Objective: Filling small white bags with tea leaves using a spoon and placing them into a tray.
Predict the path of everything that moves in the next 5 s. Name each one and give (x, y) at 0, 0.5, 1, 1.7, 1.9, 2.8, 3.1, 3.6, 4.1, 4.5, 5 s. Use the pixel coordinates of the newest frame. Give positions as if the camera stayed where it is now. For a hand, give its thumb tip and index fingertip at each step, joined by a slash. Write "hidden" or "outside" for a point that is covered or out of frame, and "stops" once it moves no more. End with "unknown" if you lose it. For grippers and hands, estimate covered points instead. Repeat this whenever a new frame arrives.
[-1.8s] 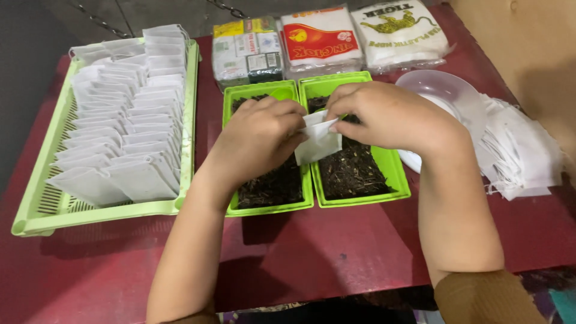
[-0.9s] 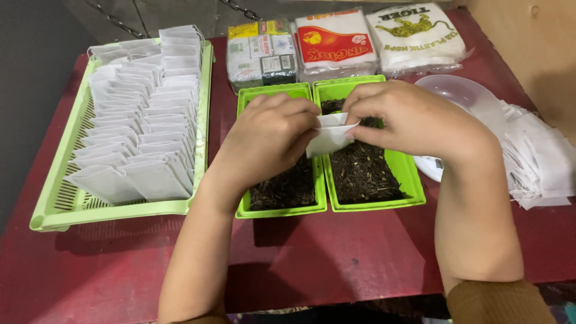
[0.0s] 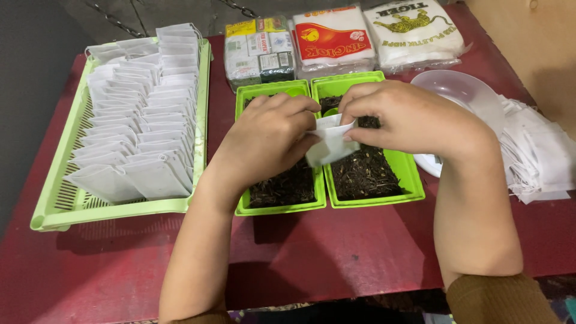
small white tea bag: (330, 141) (322, 141) (329, 141) (326, 130) (322, 127) (267, 163) (52, 165) outside (4, 95) (6, 98) (17, 100)
left hand: (314, 140)/(308, 131) (313, 134)/(312, 127) (324, 136)/(327, 115) (333, 141)/(321, 62) (342, 152)/(312, 52) (277, 135)/(286, 124) (180, 122)/(192, 108) outside (24, 94)/(40, 94) (21, 95)/(39, 92) (47, 97)/(59, 96)
right hand: (349, 136)/(348, 131) (350, 131)/(343, 129) (348, 132)/(346, 122) (343, 121)/(340, 113) (335, 123)/(331, 119) (325, 128)/(321, 122) (226, 113)/(238, 107) (24, 65)/(17, 61) (59, 89)/(60, 91) (67, 91)/(68, 93) (78, 89)/(85, 92)

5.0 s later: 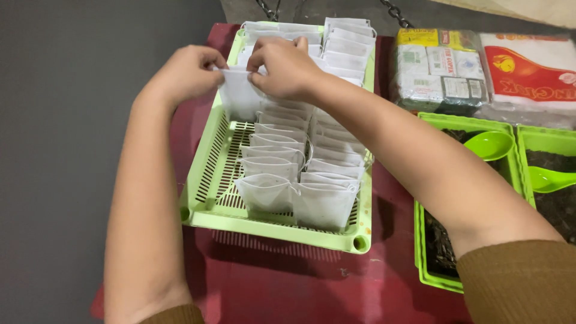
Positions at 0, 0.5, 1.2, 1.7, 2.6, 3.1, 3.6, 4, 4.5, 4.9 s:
small white tea bag: (241, 94) (250, 92) hidden hidden hidden (323, 113) stops
left hand: (216, 77)/(225, 77) (214, 83)/(243, 67) (384, 96)/(401, 76) outside outside outside outside outside outside outside
right hand: (250, 75)/(251, 79) (266, 70)/(257, 59) outside outside outside outside outside outside outside outside

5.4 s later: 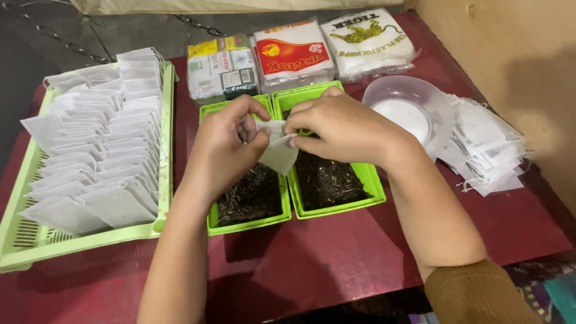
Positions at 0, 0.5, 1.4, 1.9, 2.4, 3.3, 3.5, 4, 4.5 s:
small white tea bag: (276, 148) (266, 136) (274, 160) (279, 155) (280, 153) (285, 152) (282, 157) (284, 150) (286, 164)
left hand: (264, 135)/(267, 125) (252, 114)/(257, 98) (263, 152)/(257, 152) (266, 158)/(265, 155) (267, 160)/(265, 156) (269, 154)/(267, 152) (272, 157)/(266, 152) (268, 151)/(263, 148) (266, 168)/(269, 153)
right hand: (290, 144)/(297, 146) (287, 133)/(281, 133) (287, 153)/(290, 150) (290, 155)/(290, 150) (293, 152)/(295, 149) (294, 151)/(297, 143) (301, 142)/(297, 143) (297, 148)/(301, 143) (294, 157)/(300, 147)

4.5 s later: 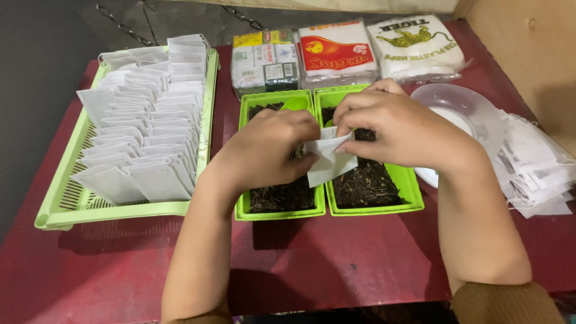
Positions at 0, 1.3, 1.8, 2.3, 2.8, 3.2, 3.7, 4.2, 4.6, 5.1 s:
small white tea bag: (329, 157) (330, 110) (327, 113) (327, 115) (325, 112) (322, 132) (321, 111) (318, 117) (327, 147) (325, 152)
green plastic spoon: (368, 116) (368, 116) (368, 116) (368, 116) (368, 116) (368, 116) (368, 116) (368, 116) (355, 125) (362, 142)
left hand: (309, 159)/(313, 146) (315, 140)/(325, 95) (322, 150)/(326, 98) (317, 141)/(327, 101) (317, 142)/(324, 98) (324, 136)/(343, 111) (326, 133)/(322, 65) (334, 143)/(331, 77) (327, 178)/(348, 122) (321, 180)/(345, 127)
right hand: (339, 151)/(346, 143) (343, 110)/(351, 104) (340, 114)/(355, 109) (342, 112)/(350, 107) (344, 112)/(352, 110) (331, 135)/(332, 135) (340, 124)/(342, 124) (373, 66)/(369, 71) (377, 123)/(371, 114) (374, 123)/(370, 119)

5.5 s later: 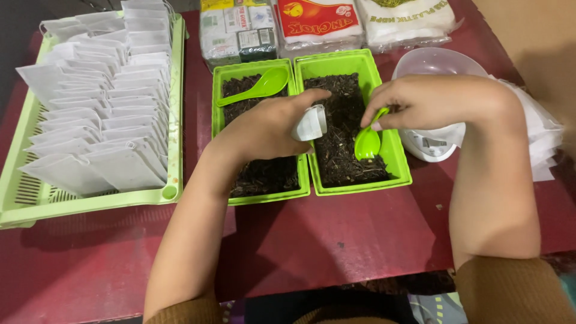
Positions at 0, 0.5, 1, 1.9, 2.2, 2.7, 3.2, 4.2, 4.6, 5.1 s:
small white tea bag: (310, 123) (308, 117) (308, 115) (309, 115) (309, 117) (312, 114) (308, 113) (299, 105) (300, 109) (304, 116)
green plastic spoon: (370, 137) (372, 138) (372, 137) (373, 133) (377, 125) (379, 79) (368, 57) (421, 31) (357, 151) (361, 135)
left hand: (305, 152)/(329, 94) (305, 148)/(327, 88) (310, 145)/(330, 86) (309, 146)/(330, 86) (307, 148)/(327, 89) (311, 146)/(330, 79) (323, 151)/(326, 57) (306, 129)/(320, 83) (308, 132)/(323, 88) (308, 141)/(325, 101)
right hand: (375, 128)/(363, 130) (365, 123)/(365, 130) (366, 115)/(357, 123) (370, 102)/(360, 112) (372, 88)/(368, 107) (394, 34)/(382, 54) (379, 21)/(366, 44) outside/(427, 14) (345, 126)/(328, 137) (345, 111)/(333, 119)

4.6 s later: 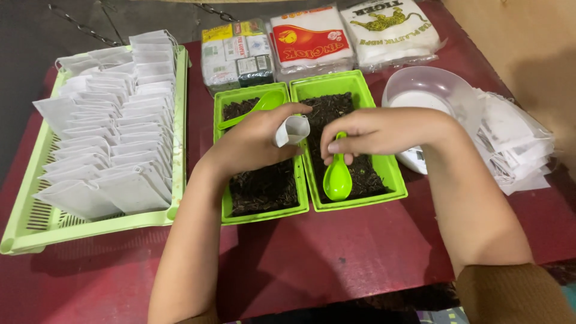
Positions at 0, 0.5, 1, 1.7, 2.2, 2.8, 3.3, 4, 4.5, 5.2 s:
small white tea bag: (292, 131) (296, 138) (292, 140) (291, 142) (293, 142) (301, 139) (299, 136) (288, 122) (290, 124) (290, 127)
green plastic spoon: (338, 173) (344, 157) (327, 137) (330, 166) (334, 167) (353, 123) (325, 98) (352, 91) (344, 164) (339, 169)
left hand: (300, 153)/(313, 112) (301, 161)/(316, 123) (294, 164)/(309, 126) (290, 165)/(303, 129) (291, 167)/(306, 130) (301, 171)/(312, 120) (314, 161)/(310, 97) (299, 142)/(299, 105) (300, 146)/(305, 95) (299, 149)/(303, 95)
right hand: (334, 146)/(319, 157) (334, 132)/(325, 140) (331, 116)/(323, 122) (329, 145)/(319, 156) (333, 141)/(325, 154) (364, 72)/(361, 90) (364, 60)/(353, 76) (367, 70)/(360, 73) (345, 145)/(334, 156) (344, 152)/(332, 161)

